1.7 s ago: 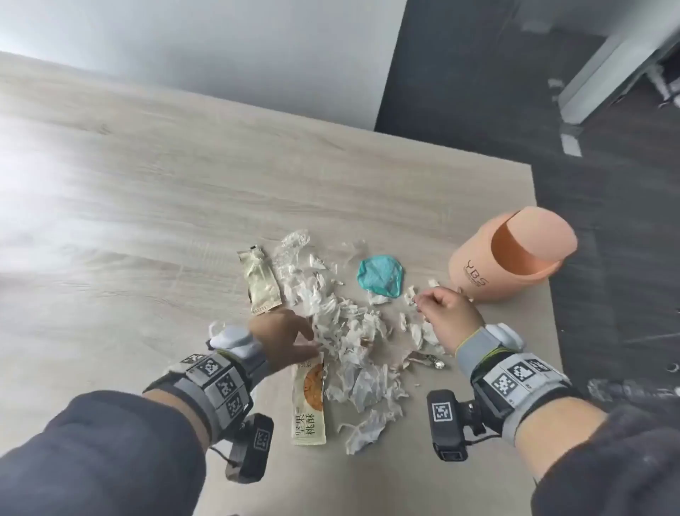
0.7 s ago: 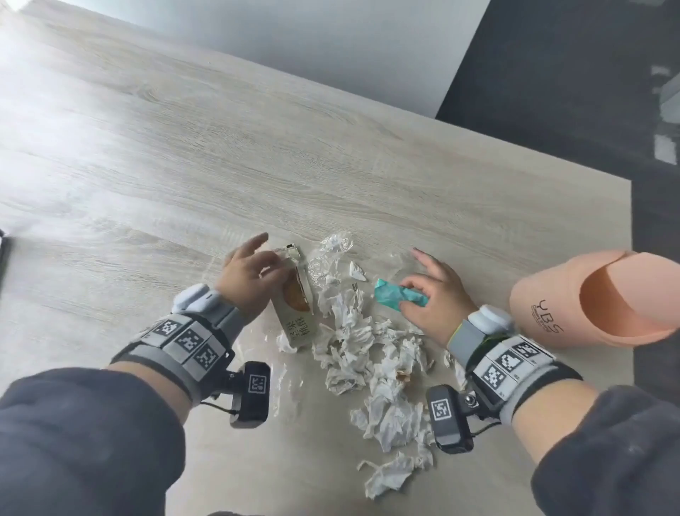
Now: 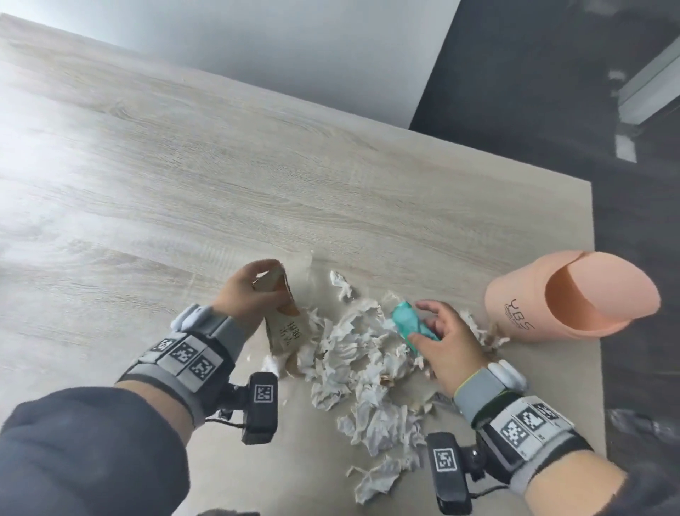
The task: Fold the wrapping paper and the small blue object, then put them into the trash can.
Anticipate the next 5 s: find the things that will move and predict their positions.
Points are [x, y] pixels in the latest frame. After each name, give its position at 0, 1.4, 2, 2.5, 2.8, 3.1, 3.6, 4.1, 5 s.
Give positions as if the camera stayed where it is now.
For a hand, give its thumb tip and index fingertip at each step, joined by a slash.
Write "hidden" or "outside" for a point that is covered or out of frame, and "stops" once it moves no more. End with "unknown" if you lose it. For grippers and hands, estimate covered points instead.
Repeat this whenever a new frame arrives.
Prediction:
small teal wrapper: [410, 323] [496, 412] [540, 428] hidden hidden hidden hidden [581, 376] [574, 319]
beige wrapper with orange print: [283, 315] [487, 418] [528, 421] [545, 422] [535, 419] [543, 401] [551, 382] [538, 369] [561, 314]
pale gold foil wrapper: [274, 309] [485, 422] hidden hidden hidden hidden hidden hidden hidden
left hand: [288, 295]/[280, 261] [493, 399]/[489, 368] [539, 384]/[543, 396] [550, 419]/[541, 393] [546, 398]/[554, 390] [553, 382]/[545, 386] [560, 387]/[553, 384] [536, 379]/[530, 370] [428, 335]/[431, 341]
right hand: [409, 338]/[412, 310] [496, 414]/[513, 374] [544, 413]/[529, 417] [560, 399]/[564, 402] [544, 405]/[543, 385] [553, 398]/[559, 389] [562, 396]/[565, 386] [557, 383]/[573, 369] [572, 322]/[568, 312]

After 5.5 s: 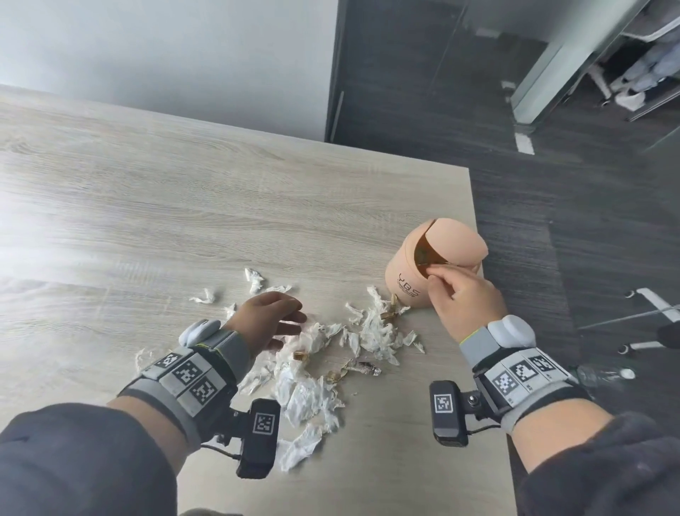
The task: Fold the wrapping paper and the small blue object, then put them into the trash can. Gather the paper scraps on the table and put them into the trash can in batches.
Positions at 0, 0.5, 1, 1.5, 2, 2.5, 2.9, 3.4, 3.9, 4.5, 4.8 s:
bunch of white paper scraps: [313, 340] [313, 340] [241, 368] [251, 363] [246, 367] [229, 365] [204, 358] [218, 343] [219, 340] [274, 374] [299, 387]
left hand: [294, 302]/[300, 308] [196, 326]/[197, 294] [215, 367]/[220, 328] [259, 440]/[239, 394] [210, 371]/[207, 377] [175, 358]/[166, 363] [214, 351]/[219, 365] [271, 383]/[263, 326] [291, 359]/[290, 334] [309, 367]/[308, 343] [331, 368]/[323, 337]
right hand: [435, 276]/[426, 271] [372, 359]/[380, 313] [329, 362]/[323, 334] [334, 380]/[329, 351] [343, 335]/[350, 318] [312, 359]/[315, 350] [304, 358]/[310, 354] [288, 363]/[278, 357] [279, 356]/[273, 366] [305, 363]/[307, 346] [321, 361]/[318, 354]

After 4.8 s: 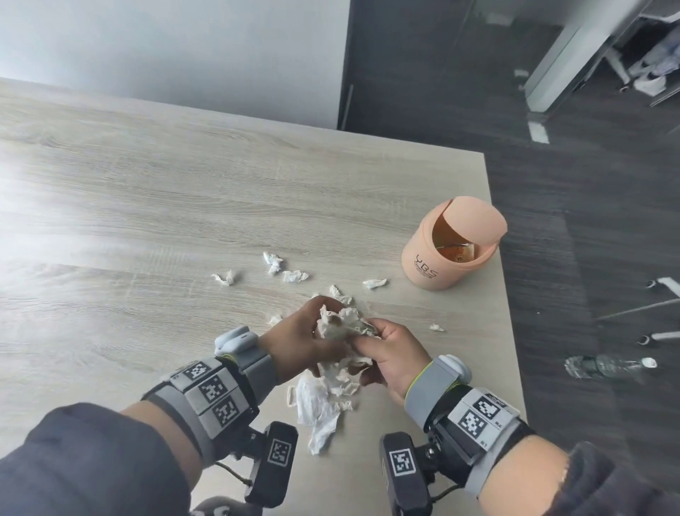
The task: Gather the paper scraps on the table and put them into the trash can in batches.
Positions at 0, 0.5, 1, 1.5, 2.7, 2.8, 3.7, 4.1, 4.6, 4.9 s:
bunch of white paper scraps: [342, 328] [374, 335] [398, 340] [422, 335] [437, 271] [452, 248] [457, 250] stops
bunch of white paper scraps: [321, 400] [321, 400] [321, 400] [321, 400] [321, 400] [321, 400] [321, 400] [321, 400] [321, 400] [336, 351]
left hand: [355, 342]/[345, 313] [375, 355]/[376, 318] [398, 345]/[397, 328] [405, 324]/[418, 315] [399, 300]/[400, 279] [378, 295]/[381, 283] [333, 299]/[339, 298] [268, 265]/[271, 252] [307, 288]/[301, 246] [349, 322]/[365, 299]
right hand: [344, 337]/[340, 330] [381, 347]/[367, 330] [398, 335]/[393, 345] [428, 322]/[428, 324] [441, 281]/[452, 267] [458, 262]/[468, 252] [436, 263]/[440, 262] [497, 276]/[485, 272] [400, 348]/[405, 309] [401, 324]/[400, 295]

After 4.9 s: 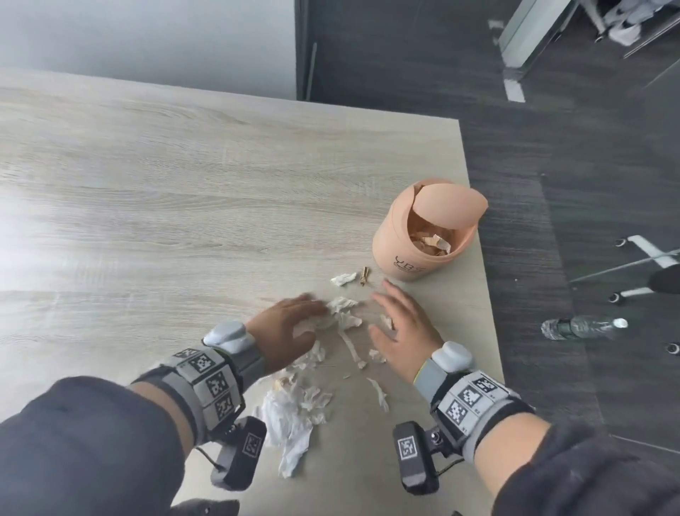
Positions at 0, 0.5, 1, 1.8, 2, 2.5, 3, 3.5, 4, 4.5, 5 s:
bunch of white paper scraps: [303, 362] [291, 358] [299, 354] [303, 334] [314, 333] [302, 340] [310, 349] [303, 335] [256, 343] [238, 361] [230, 378]
left hand: [314, 329]/[331, 300] [247, 341]/[252, 313] [298, 441]/[278, 345] [294, 389]/[252, 313] [314, 394]/[285, 318] [278, 404]/[268, 327] [308, 380]/[308, 308] [288, 347]/[294, 326] [234, 350]/[257, 335] [220, 327]/[232, 360] [196, 378]/[223, 373]
right hand: [372, 325]/[371, 291] [337, 342]/[323, 322] [380, 403]/[370, 348] [397, 363]/[396, 350] [359, 379]/[350, 359] [350, 386]/[360, 359] [325, 365]/[319, 361] [323, 316]/[316, 305] [330, 341]/[319, 332] [331, 395]/[320, 385] [321, 345]/[315, 330]

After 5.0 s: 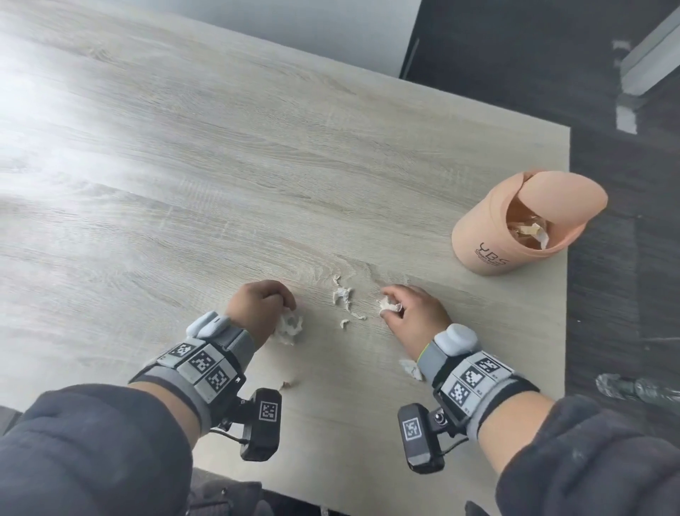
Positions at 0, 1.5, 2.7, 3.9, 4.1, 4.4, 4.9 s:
bunch of white paper scraps: [287, 323] [270, 337] hidden [355, 314] [350, 309] [350, 289] [389, 302]
left hand: [270, 306]/[295, 309] [289, 291]/[289, 298] [282, 366]/[271, 367] [388, 241]/[389, 279] [382, 232]/[381, 276] [363, 210]/[357, 255] [406, 242]/[410, 291]
right hand: [385, 312]/[381, 297] [416, 354]/[405, 343] [343, 306]/[349, 307] [362, 276]/[359, 280] [357, 294]/[355, 272] [347, 333]/[358, 286] [392, 278]/[399, 277]

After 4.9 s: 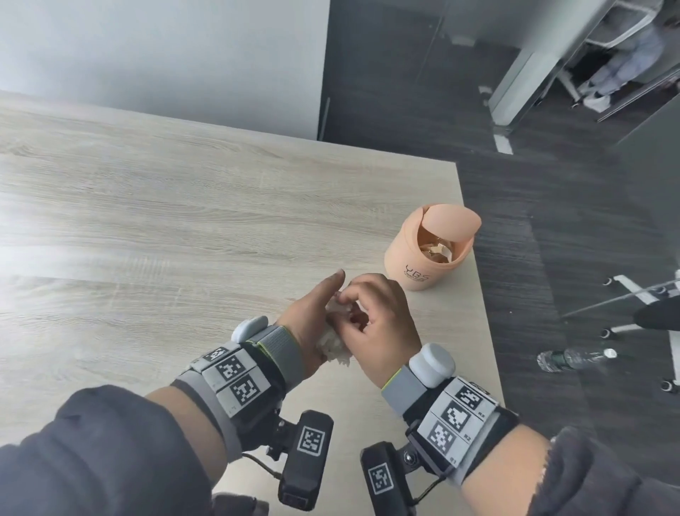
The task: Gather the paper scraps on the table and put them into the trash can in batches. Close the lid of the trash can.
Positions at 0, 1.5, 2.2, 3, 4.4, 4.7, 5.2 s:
bunch of white paper scraps: [338, 330] [435, 313] [463, 321] [498, 259] [493, 231] stops
small pink swing-lid trash can: [430, 247] [430, 247] [430, 247] [430, 247] [431, 242] [418, 241] [413, 245]
left hand: [343, 277]/[353, 317] [371, 306]/[377, 325] [385, 355]/[381, 355] [443, 288]/[432, 283] [419, 263]/[416, 249] [414, 264]/[406, 256] [411, 271]/[401, 264]
right hand: [337, 309]/[342, 308] [405, 332]/[410, 324] [421, 334]/[428, 327] [445, 278]/[451, 267] [461, 295]/[452, 289] [437, 318]/[425, 296] [466, 323]/[458, 321]

